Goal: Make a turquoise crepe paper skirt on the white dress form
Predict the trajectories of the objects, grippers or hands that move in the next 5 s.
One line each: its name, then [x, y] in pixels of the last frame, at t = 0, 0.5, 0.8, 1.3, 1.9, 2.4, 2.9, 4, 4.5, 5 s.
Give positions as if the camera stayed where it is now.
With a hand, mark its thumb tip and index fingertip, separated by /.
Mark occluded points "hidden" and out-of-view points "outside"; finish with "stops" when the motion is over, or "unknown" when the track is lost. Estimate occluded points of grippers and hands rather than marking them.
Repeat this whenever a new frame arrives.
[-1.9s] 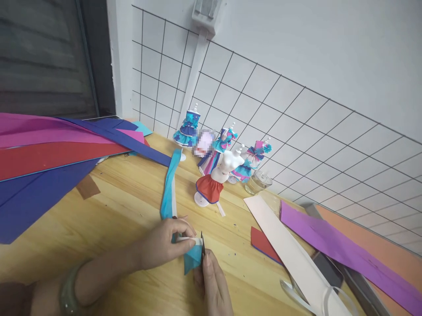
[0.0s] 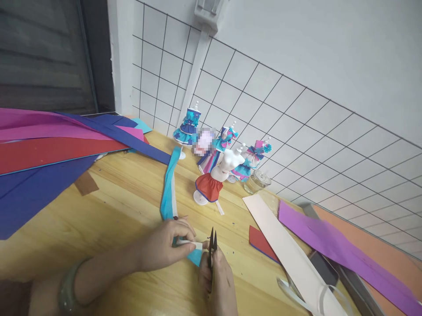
turquoise crepe paper strip with white edge: [169, 211] [168, 211] [174, 227] [174, 222] [173, 219] [174, 214] [174, 214] [173, 205] [176, 218] [173, 214]
black and yellow thread snips: [212, 248] [212, 255] [214, 255] [217, 257] [211, 256] [215, 252] [225, 251] [219, 252] [221, 256] [218, 252]
left hand: [195, 245]/[194, 254] [193, 256]/[202, 251] [183, 211]/[188, 198] [180, 203]/[180, 203] [184, 210]/[186, 210] [189, 234]/[196, 239] [189, 231]/[199, 236] [188, 225]/[197, 223] [195, 246]/[205, 250] [190, 236]/[203, 240]
right hand: [215, 248]/[198, 252] [197, 254]/[198, 266] [200, 256]/[200, 268] [205, 266]/[203, 274] [196, 258]/[199, 275] [198, 252]/[197, 269] [206, 246]/[204, 262] [221, 253]/[205, 253] [202, 253]/[203, 266] [203, 247]/[197, 257]

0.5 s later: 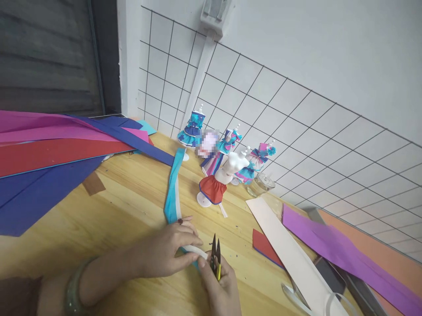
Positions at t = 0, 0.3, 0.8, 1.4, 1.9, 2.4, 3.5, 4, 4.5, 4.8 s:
turquoise crepe paper strip with white edge: [173, 212] [178, 228] [179, 223] [178, 220] [178, 216] [178, 215] [177, 206] [181, 220] [178, 216] [177, 214]
black and yellow thread snips: [216, 258] [218, 257] [221, 260] [215, 258] [219, 255] [229, 254] [223, 255] [225, 259] [222, 255] [222, 255]
left hand: [197, 258]/[206, 254] [188, 213]/[192, 199] [185, 204]/[184, 205] [188, 212]/[190, 212] [193, 236]/[200, 241] [194, 233]/[203, 238] [193, 227]/[202, 225] [199, 248]/[209, 252] [195, 238]/[208, 242] [193, 235]/[206, 240]
right hand: [201, 256]/[202, 268] [204, 258]/[204, 271] [209, 269]/[207, 277] [200, 260]/[203, 277] [202, 254]/[201, 271] [210, 249]/[207, 265] [226, 256]/[209, 256] [207, 256]/[207, 269] [207, 249]/[201, 259] [206, 249]/[201, 258]

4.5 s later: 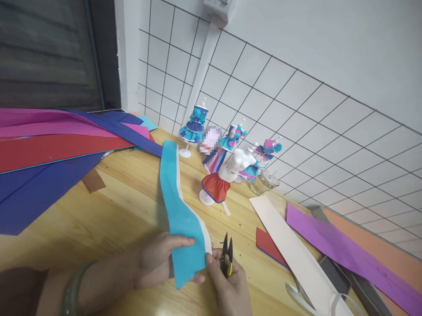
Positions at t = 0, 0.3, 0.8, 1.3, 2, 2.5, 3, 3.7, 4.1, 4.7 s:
turquoise crepe paper strip with white edge: [180, 215] [180, 213] [177, 205] [181, 216] [181, 214] [180, 213] [172, 204] [174, 204] [176, 206] [176, 207]
black and yellow thread snips: [227, 256] [227, 256] [218, 256] [226, 258] [226, 256] [222, 256] [214, 260] [202, 265] stops
left hand: [198, 239]/[212, 243] [196, 235]/[210, 240] [191, 220]/[198, 218] [203, 242]/[215, 244] [202, 247]/[213, 250] [206, 252]/[198, 264] [198, 232]/[193, 237] [197, 238]/[196, 230] [200, 247]/[196, 245] [200, 246]/[196, 245]
right hand: [211, 250]/[205, 260] [209, 250]/[204, 258] [224, 251]/[208, 261] [210, 259]/[206, 261] [210, 252]/[206, 262] [206, 253]/[201, 256] unknown

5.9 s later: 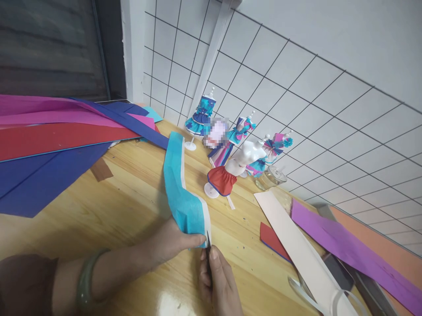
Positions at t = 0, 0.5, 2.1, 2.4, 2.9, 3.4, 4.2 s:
left hand: [205, 236]/[202, 229] [206, 237]/[204, 229] [206, 229]/[201, 232] [208, 237]/[203, 239] [207, 237]/[205, 239] [208, 236]/[207, 240] [210, 234]/[207, 236]
right hand: [204, 260]/[198, 261] [210, 250]/[201, 261] [208, 258]/[201, 274] [211, 254]/[206, 287] [210, 255]/[206, 279] [211, 256]/[206, 276] [214, 247]/[210, 271]

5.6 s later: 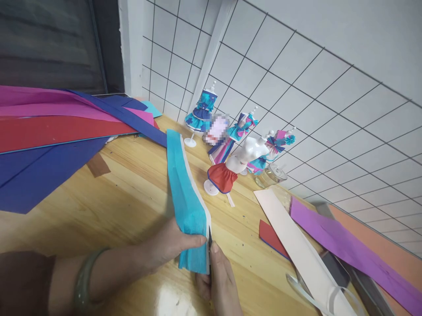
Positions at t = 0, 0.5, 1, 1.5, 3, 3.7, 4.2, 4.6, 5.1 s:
turquoise crepe paper strip with white edge: [187, 200] [187, 200] [188, 200] [188, 200] [191, 208] stops
right hand: [208, 251]/[204, 279] [202, 259]/[202, 276] [203, 258]/[202, 273] [211, 249]/[204, 265] [216, 245]/[201, 239] [216, 243]/[201, 238] [217, 242]/[204, 237] [211, 256]/[205, 240] [214, 249]/[206, 240]

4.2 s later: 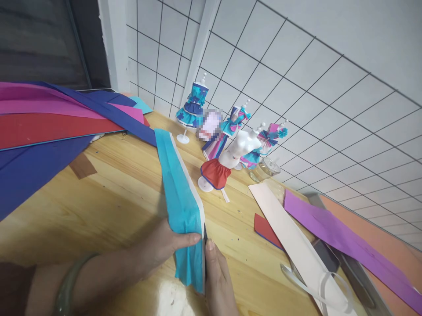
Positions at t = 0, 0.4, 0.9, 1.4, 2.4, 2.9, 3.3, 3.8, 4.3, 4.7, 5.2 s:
turquoise crepe paper strip with white edge: [183, 207] [183, 207] [184, 207] [184, 207] [185, 210] [186, 215] [181, 215] [182, 214] [182, 217] stops
left hand: [205, 235]/[201, 231] [203, 232]/[200, 226] [205, 234]/[200, 228] [203, 233]/[201, 226] [205, 241]/[204, 233] [192, 202]/[200, 213] [198, 223]/[201, 221] [199, 222]/[198, 220] [203, 236]/[202, 227] stops
right hand: [211, 239]/[199, 235] [205, 255]/[200, 238] [208, 247]/[200, 237] [209, 240]/[199, 237] [211, 238]/[196, 236] [211, 239]/[198, 239] [204, 242]/[193, 258] [202, 243]/[190, 249] [206, 245]/[198, 239] stops

